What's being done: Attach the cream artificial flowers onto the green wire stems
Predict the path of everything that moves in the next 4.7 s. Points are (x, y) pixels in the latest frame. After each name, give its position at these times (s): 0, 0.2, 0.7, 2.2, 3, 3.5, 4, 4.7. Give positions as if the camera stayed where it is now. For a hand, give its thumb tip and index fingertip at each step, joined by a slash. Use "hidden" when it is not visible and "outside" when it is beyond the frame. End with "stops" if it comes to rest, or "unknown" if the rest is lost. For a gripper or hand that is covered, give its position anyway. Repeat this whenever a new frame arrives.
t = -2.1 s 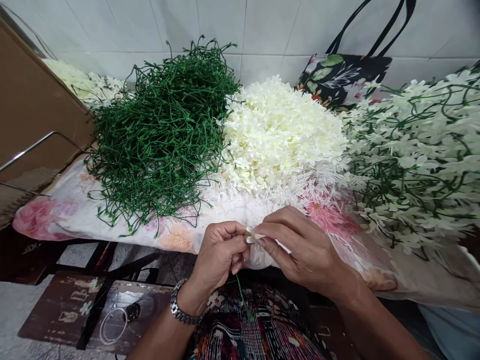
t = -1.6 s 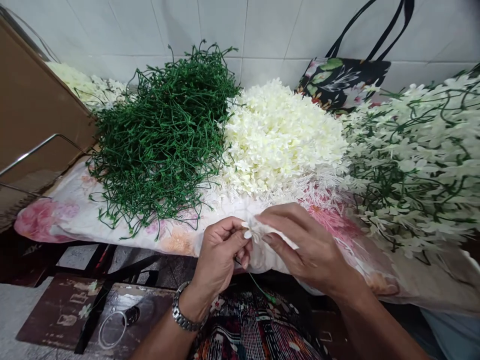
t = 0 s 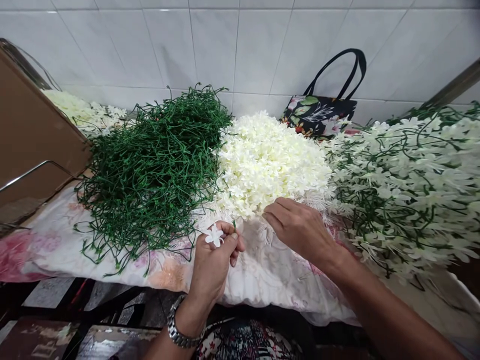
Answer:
green wire stem: (232, 228) (237, 228) (254, 252) (251, 254) (256, 254) (257, 258) (259, 262) (255, 259)
cream artificial flower: (214, 236) (220, 236) (227, 259) (226, 263) (232, 263) (234, 274) (234, 279) (230, 279)
left hand: (241, 234)/(234, 239) (247, 234)/(240, 238) (255, 255)/(256, 259) (253, 255)/(256, 259) (259, 257)/(260, 260) (254, 259)/(261, 266) stops
right hand: (271, 211)/(270, 222) (277, 218)/(278, 226) (265, 252)/(266, 263) (266, 266)/(254, 261) (269, 261)/(266, 264) (273, 270)/(262, 266) (269, 264)/(262, 271) (267, 264)/(258, 264)

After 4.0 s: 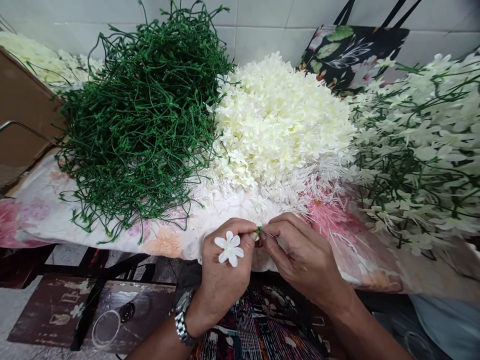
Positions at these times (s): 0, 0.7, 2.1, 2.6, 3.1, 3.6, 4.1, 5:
green wire stem: (257, 231) (253, 229) (257, 241) (254, 245) (252, 247) (247, 243) (245, 240) (249, 242)
cream artificial flower: (229, 248) (224, 249) (229, 254) (236, 256) (236, 251) (236, 246) (226, 242) (234, 250)
left hand: (252, 231)/(261, 236) (249, 230)/(258, 233) (252, 241)/(263, 249) (248, 244)/(257, 257) (250, 246)/(257, 259) (246, 242)/(252, 258) (246, 240)/(250, 254) (247, 245)/(255, 257)
right hand: (269, 233)/(261, 240) (267, 234)/(256, 234) (271, 239)/(268, 242) (267, 241)/(260, 240) (267, 244)/(264, 253) (260, 239)/(255, 249) (259, 244)/(255, 239) (267, 242)/(259, 250)

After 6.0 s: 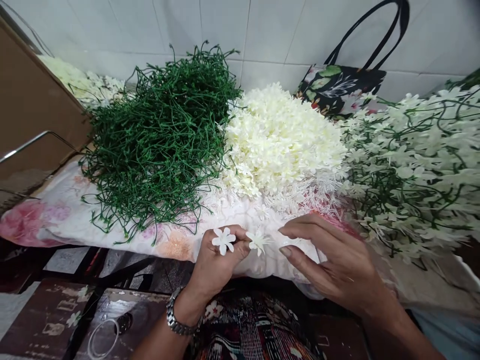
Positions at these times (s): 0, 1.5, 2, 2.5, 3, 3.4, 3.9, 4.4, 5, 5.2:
green wire stem: (241, 241) (246, 245) (248, 243) (246, 240) (270, 235) (430, 160) hidden hidden hidden hidden
cream artificial flower: (223, 240) (226, 247) (231, 247) (230, 246) (245, 249) hidden hidden hidden hidden hidden
cream artificial flower: (258, 240) (260, 247) (255, 242) (259, 240) (289, 230) (433, 143) outside hidden hidden hidden
left hand: (251, 243)/(249, 250) (256, 246)/(257, 255) (252, 241)/(258, 253) (251, 241)/(259, 248) (272, 254)/(273, 217) (259, 236)/(250, 206) unknown
right hand: (286, 245)/(278, 237) (271, 249)/(262, 247) (266, 244)/(258, 248) (280, 248)/(271, 225) (296, 229)/(289, 228) (439, 151)/(433, 148) outside outside (299, 218)/(290, 222) (290, 219)/(284, 222)

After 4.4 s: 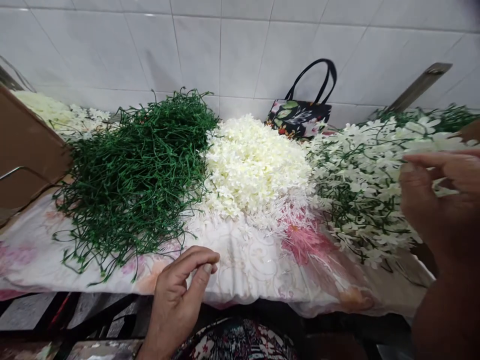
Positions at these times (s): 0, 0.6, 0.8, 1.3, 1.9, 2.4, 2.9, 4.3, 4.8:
green wire stem: hidden hidden hidden hidden (204, 252) (205, 255) (212, 252) (231, 286) (248, 233)
left hand: (209, 262)/(221, 264) (171, 251)/(179, 246) (149, 243)/(164, 235) (170, 230)/(176, 230) (186, 257)/(190, 252) (193, 262)/(192, 242) (191, 256)/(202, 246) (241, 242)/(238, 244) (240, 238)/(248, 240)
right hand: (407, 168)/(400, 162) (279, 236)/(273, 240) (271, 238)/(266, 241) (269, 237)/(266, 240) (271, 244)/(266, 245) (225, 255)/(219, 263) (235, 260)/(228, 262) (269, 230)/(266, 239) (260, 232)/(260, 239)

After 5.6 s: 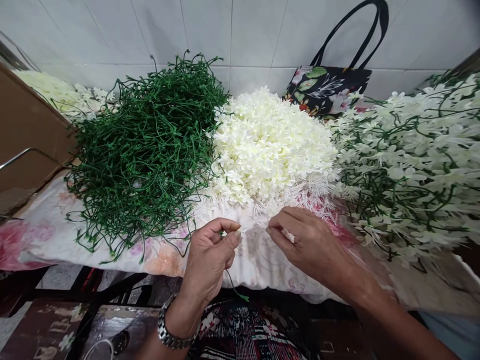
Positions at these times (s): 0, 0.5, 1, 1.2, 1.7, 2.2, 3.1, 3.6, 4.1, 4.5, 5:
green wire stem: (229, 278) (233, 283) (236, 265) (229, 275) (243, 254) (255, 263) (252, 255) (252, 257) (248, 256) (253, 260) (252, 262)
cream artificial flower: hidden (251, 248) (253, 256) (250, 251) (263, 254) (267, 264) (258, 253) (255, 254) (252, 250) (255, 253) (254, 255)
left hand: (248, 231)/(239, 230) (251, 248)/(249, 247) (255, 255)/(258, 263) (246, 249)/(244, 254) (242, 251)/(257, 254) (251, 259)/(258, 278) (249, 253)/(248, 277) (250, 255)/(243, 278) (245, 250)/(246, 274) (248, 256)/(253, 276) (249, 261)/(244, 284)
right hand: (275, 225)/(273, 234) (268, 249)/(271, 263) (261, 251)/(266, 266) (261, 258)/(255, 247) (275, 249)/(274, 257) (274, 259)/(273, 271) (261, 251)/(262, 258) (256, 249)/(259, 258) (262, 250)/(260, 256) (266, 254)/(260, 264) (265, 255)/(262, 268)

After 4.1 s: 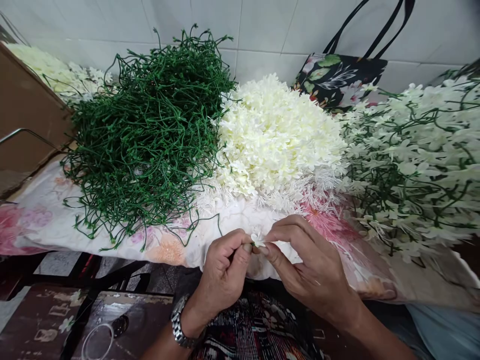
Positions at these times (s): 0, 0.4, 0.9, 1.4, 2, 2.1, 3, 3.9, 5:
green wire stem: (253, 246) (257, 250) (257, 252) (254, 249) (250, 247) (250, 247) (257, 257) (253, 274) (240, 250)
cream artificial flower: (258, 240) (260, 244) (259, 245) (255, 243) (251, 239) (253, 242) (262, 253) (249, 230) (216, 261)
left hand: (251, 240)/(250, 263) (253, 246)/(258, 266) (253, 251)/(248, 273) (249, 249)/(247, 269) (248, 241)/(242, 265) (248, 242)/(241, 267) (256, 253)/(255, 276) (243, 236)/(240, 258) (244, 248)/(245, 256)
right hand: (269, 240)/(267, 245) (272, 245)/(266, 254) (271, 246)/(267, 258) (269, 240)/(263, 252) (262, 243)/(255, 247) (264, 252)/(256, 246) (272, 256)/(263, 261) (283, 246)/(276, 234) (289, 229)/(282, 234)

